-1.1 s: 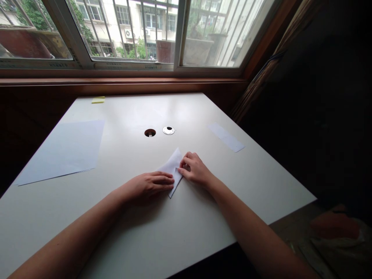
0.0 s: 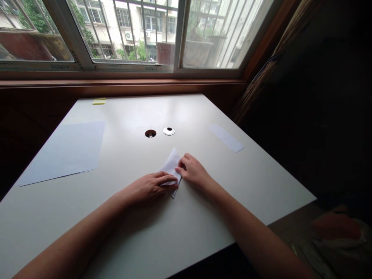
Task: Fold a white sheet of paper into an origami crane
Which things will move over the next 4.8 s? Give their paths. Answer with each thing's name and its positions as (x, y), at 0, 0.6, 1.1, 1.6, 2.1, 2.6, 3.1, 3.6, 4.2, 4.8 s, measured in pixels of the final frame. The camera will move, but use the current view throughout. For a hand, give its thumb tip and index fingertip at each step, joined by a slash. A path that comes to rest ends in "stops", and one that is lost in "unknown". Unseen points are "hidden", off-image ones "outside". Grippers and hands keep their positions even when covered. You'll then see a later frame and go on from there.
folded white paper: (171, 169) (170, 166) (170, 165) (170, 164) (169, 166) (167, 166) (164, 163) (163, 165) (159, 164) (158, 162)
left hand: (166, 191)/(180, 188) (166, 189)/(179, 183) (167, 190)/(179, 184) (167, 190)/(179, 181) (165, 192)/(177, 185) (163, 195)/(175, 191) (155, 179)/(168, 173) (153, 176)/(160, 172) (152, 172)/(159, 169) (155, 173)/(157, 172)
right hand: (178, 169)/(180, 169) (179, 172)/(183, 165) (181, 164)/(184, 162) (179, 168)/(182, 164) (180, 161)/(184, 161) (179, 156)/(181, 156) (172, 164)/(170, 159) (172, 165)/(169, 162) (169, 169)/(164, 166) (168, 170)/(165, 172)

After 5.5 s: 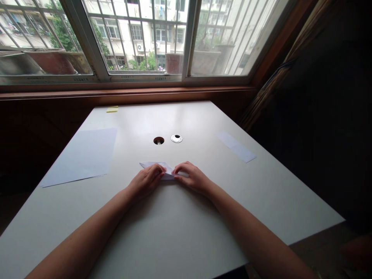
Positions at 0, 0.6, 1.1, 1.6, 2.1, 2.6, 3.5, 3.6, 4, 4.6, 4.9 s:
folded white paper: (167, 171) (167, 173) (169, 177) (173, 179) (173, 179) (174, 179) (174, 187) (174, 187) (175, 186) (178, 190) (178, 190)
left hand: (162, 175)/(164, 175) (162, 175)/(167, 168) (167, 186)/(171, 172) (165, 184)/(172, 180) (166, 185)/(174, 181) (168, 187)/(177, 181) (170, 185)/(173, 181) (168, 183)/(172, 182) (165, 179)/(173, 173) (165, 176)/(166, 169) (164, 176)/(162, 175)
right hand: (175, 177)/(174, 176) (174, 177)/(174, 178) (175, 180)/(178, 179) (177, 175)/(180, 176) (178, 174)/(180, 175) (179, 173)/(179, 173) (177, 176)/(174, 167) (176, 177)/(172, 166) (177, 176)/(170, 166) (177, 179)/(167, 174) (176, 183)/(170, 177)

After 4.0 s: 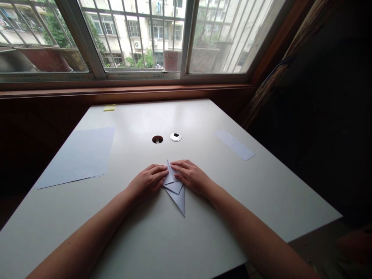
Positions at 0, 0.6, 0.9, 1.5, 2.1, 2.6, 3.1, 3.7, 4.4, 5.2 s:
folded white paper: (174, 186) (178, 189) (177, 190) (176, 187) (176, 187) (176, 188) (176, 191) (184, 175) (181, 176) (173, 175)
left hand: (164, 179)/(172, 172) (163, 175)/(165, 168) (162, 175)/(161, 175) (159, 177)/(157, 178) (155, 178)/(154, 179) (158, 178)/(158, 180) (160, 185)/(168, 182) (173, 191)/(177, 190) (166, 191)/(178, 188) (169, 196)/(181, 195)
right hand: (176, 175)/(169, 166) (177, 179)/(166, 174) (175, 182)/(169, 176) (176, 187)/(168, 177) (176, 186)/(168, 179) (176, 186)/(166, 180) (176, 188)/(165, 183) (189, 188)/(180, 180) (190, 184)/(179, 183) (185, 181)/(177, 182)

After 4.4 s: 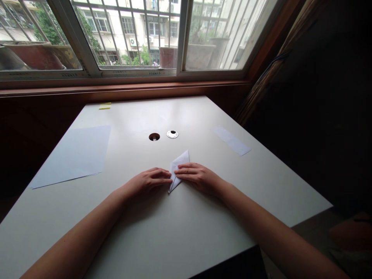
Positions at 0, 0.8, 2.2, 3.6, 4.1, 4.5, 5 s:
folded white paper: (177, 170) (170, 170) (171, 172) (169, 176) (169, 176) (169, 175) (168, 170)
left hand: (162, 186)/(175, 183) (165, 190)/(177, 189) (163, 188)/(176, 185) (165, 174)/(168, 163) (165, 174)/(169, 167) (168, 178)/(171, 177) (167, 180)/(173, 175)
right hand: (187, 179)/(175, 178) (182, 176)/(173, 177) (180, 180)/(173, 175) (177, 185)/(170, 181) (178, 186)/(170, 186) (181, 186)/(172, 186) (185, 176)/(177, 174)

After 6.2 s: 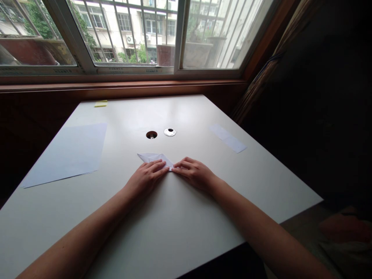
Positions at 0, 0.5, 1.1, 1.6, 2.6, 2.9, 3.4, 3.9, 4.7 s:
right hand: (180, 173)/(170, 171) (186, 175)/(177, 174) (182, 177)/(173, 173) (184, 177)/(177, 176) (180, 182)/(171, 181) (180, 182)/(172, 181) (180, 183)/(171, 181) (181, 185)/(170, 181) (181, 186)/(169, 178)

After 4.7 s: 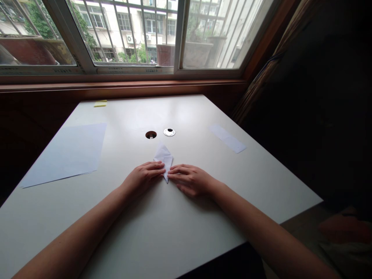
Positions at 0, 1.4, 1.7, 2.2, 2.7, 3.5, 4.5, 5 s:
left hand: (162, 175)/(167, 172) (158, 178)/(168, 170) (159, 178)/(168, 171) (157, 175)/(166, 171) (152, 168)/(159, 163) (159, 177)/(168, 169) (157, 173)/(165, 171) (158, 184)/(168, 182)

